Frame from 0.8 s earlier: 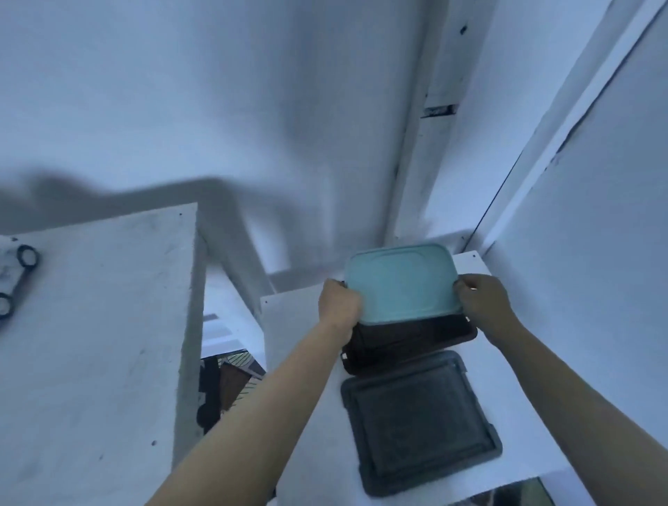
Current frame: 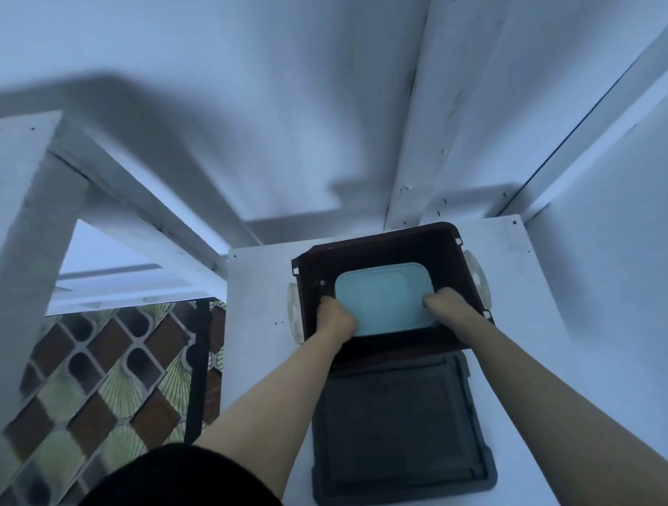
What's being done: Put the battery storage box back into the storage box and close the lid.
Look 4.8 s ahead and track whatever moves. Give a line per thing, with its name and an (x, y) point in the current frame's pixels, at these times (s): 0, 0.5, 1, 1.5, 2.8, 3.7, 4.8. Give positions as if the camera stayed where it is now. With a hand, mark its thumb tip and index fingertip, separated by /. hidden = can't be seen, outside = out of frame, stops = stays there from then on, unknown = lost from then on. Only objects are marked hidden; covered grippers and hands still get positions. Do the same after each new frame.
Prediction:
dark gray storage box lid: (399, 430) (399, 430) (393, 428) (399, 439) (388, 297) (383, 302) (387, 304)
left hand: (345, 316)/(332, 305) (341, 321)/(335, 285) (318, 440)/(329, 423) (315, 474)/(322, 457) (303, 297)/(274, 272) (295, 296)/(291, 307) (303, 304)/(293, 305)
right hand: (426, 302)/(426, 306) (435, 297)/(434, 286) (478, 429)/(494, 408) (511, 459)/(496, 439) (480, 288)/(478, 274) (474, 302)/(473, 311) (467, 292)/(472, 303)

